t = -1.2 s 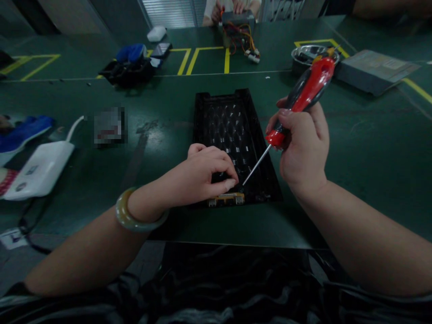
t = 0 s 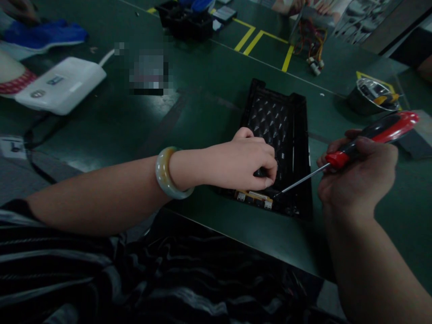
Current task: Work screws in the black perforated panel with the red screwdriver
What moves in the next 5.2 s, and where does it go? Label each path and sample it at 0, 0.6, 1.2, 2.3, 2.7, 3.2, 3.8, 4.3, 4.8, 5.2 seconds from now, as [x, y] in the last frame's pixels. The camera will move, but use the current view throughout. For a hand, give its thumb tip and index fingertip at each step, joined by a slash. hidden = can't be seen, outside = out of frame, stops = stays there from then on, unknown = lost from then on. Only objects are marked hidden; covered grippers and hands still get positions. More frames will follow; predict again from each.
red and black screwdriver: [354, 149] [356, 150] [352, 148] [370, 149] [383, 172] [405, 139] [389, 152] [428, 151] outside [359, 142]
left hand: [271, 180]/[267, 185] [270, 188]/[265, 196] [270, 190]/[266, 198] [269, 189]/[268, 197] [269, 189]/[265, 194] [270, 192]/[267, 195] [272, 197]/[270, 198] [272, 197]/[269, 198] [274, 139]/[274, 147] [268, 126]/[273, 127]
right hand: [363, 144]/[353, 137] [358, 142]/[355, 138] [353, 140]/[353, 140] [373, 143]/[374, 135] [393, 166]/[411, 154] [341, 163]/[397, 120] [338, 173]/[387, 124] [404, 162]/[431, 112] outside [331, 145]/[341, 131]

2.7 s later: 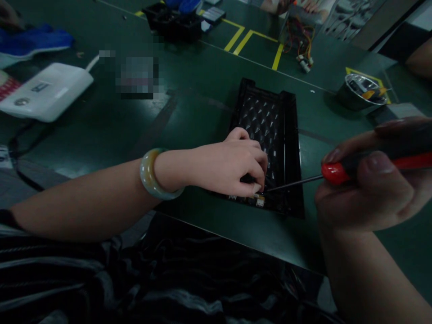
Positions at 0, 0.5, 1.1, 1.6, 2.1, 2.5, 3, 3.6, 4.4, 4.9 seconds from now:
red and black screwdriver: [361, 165] [377, 131] [365, 144] [400, 142] [424, 130] [340, 136] [368, 138] [386, 138] [357, 141] [350, 141]
left hand: [259, 187]/[256, 192] [260, 190]/[258, 192] [262, 194]/[260, 195] [261, 195]/[260, 196] [261, 137]/[262, 145] [255, 124]/[261, 125] [254, 129]/[263, 126] [258, 138]/[265, 137] [261, 150]/[268, 150] [261, 150]/[268, 151]
right hand: [369, 158]/[385, 146] [320, 157]/[370, 113] [320, 167]/[363, 117] [378, 154]/[400, 104] [409, 129]/[427, 104] [314, 140]/[324, 126] [347, 139]/[355, 133] [364, 138]/[372, 134] [357, 129]/[352, 137] [349, 128]/[347, 137]

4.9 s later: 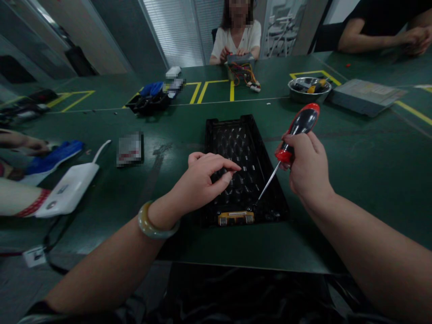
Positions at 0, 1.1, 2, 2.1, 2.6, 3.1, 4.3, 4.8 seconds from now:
red and black screwdriver: [291, 142] [292, 145] [294, 146] [295, 147] [296, 146] [296, 146] [303, 146] [304, 145]
left hand: [231, 174]/[238, 171] [241, 197]/[247, 199] [245, 212]/[254, 214] [245, 212]/[254, 216] [245, 213]/[257, 215] [246, 208]/[252, 202] [252, 217]/[254, 210] [256, 214]/[257, 208]
right hand: [284, 134]/[289, 139] [293, 136]/[287, 139] [296, 138]/[289, 140] [295, 137]/[288, 140] [296, 138]/[288, 141] [298, 140]/[289, 141] [304, 139]/[295, 143] [305, 136]/[294, 142]

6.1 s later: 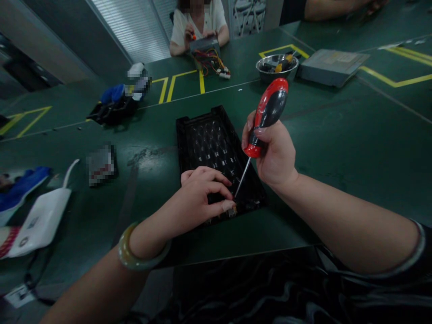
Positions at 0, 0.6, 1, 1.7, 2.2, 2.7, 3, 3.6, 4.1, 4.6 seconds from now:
red and black screwdriver: [261, 129] [258, 134] [255, 133] [252, 135] [249, 137] [247, 136] [244, 135] [253, 131] [272, 119] [273, 120]
left hand: [234, 205]/[232, 203] [232, 208]/[232, 202] [232, 204]/[231, 203] [234, 205]/[230, 203] [233, 204]/[229, 204] [229, 201]/[237, 189] [230, 203]/[238, 196] [223, 197]/[228, 188] [206, 170]/[199, 160] [208, 170]/[204, 166]
right hand: [254, 126]/[249, 129] [252, 122]/[252, 130] [251, 121]/[252, 131] [247, 122]/[251, 132] [244, 124]/[248, 133] [240, 126]/[247, 131] [235, 128]/[244, 130] [241, 116]/[254, 122] [258, 104]/[275, 113] [257, 106]/[274, 113]

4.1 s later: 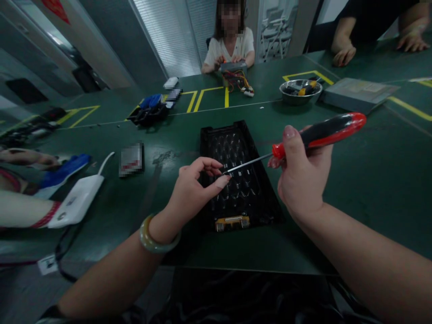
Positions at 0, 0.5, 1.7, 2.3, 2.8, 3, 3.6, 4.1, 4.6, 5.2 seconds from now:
red and black screwdriver: [298, 142] [299, 142] [344, 153] [322, 176] [310, 173] [292, 179] [314, 184] [300, 167] [266, 163] [267, 162]
left hand: [226, 178]/[221, 168] [228, 178]/[224, 175] [252, 217]/[254, 214] [254, 218]/[254, 213] [253, 220]/[254, 214] [253, 219]/[253, 214] [253, 219]/[254, 215] [254, 220]/[252, 216] stops
right hand: [288, 128]/[301, 137] [286, 130]/[300, 137] [315, 145]/[326, 147] [281, 175]/[299, 162] [271, 175]/[291, 166] [255, 192]/[271, 176] [275, 184]/[298, 174] [261, 184]/[273, 165] [253, 185]/[255, 130] [259, 183]/[255, 148]

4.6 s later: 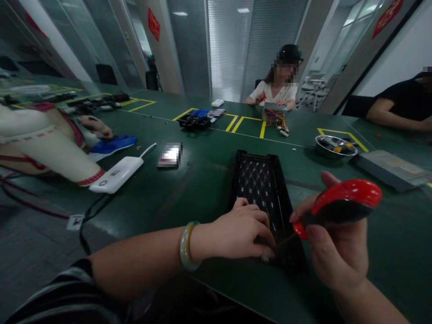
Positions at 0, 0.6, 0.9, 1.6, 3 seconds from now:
red and black screwdriver: [324, 212] [326, 212] [330, 218] [345, 181] [262, 202]
left hand: [276, 260]/[274, 250] [277, 260]/[274, 249] [276, 260]/[274, 249] [280, 228]/[281, 230] [241, 173]/[240, 173]
right hand: [304, 226]/[321, 182] [314, 227]/[318, 196] [333, 224]/[309, 197] [327, 185]/[355, 171] [290, 192]/[284, 181]

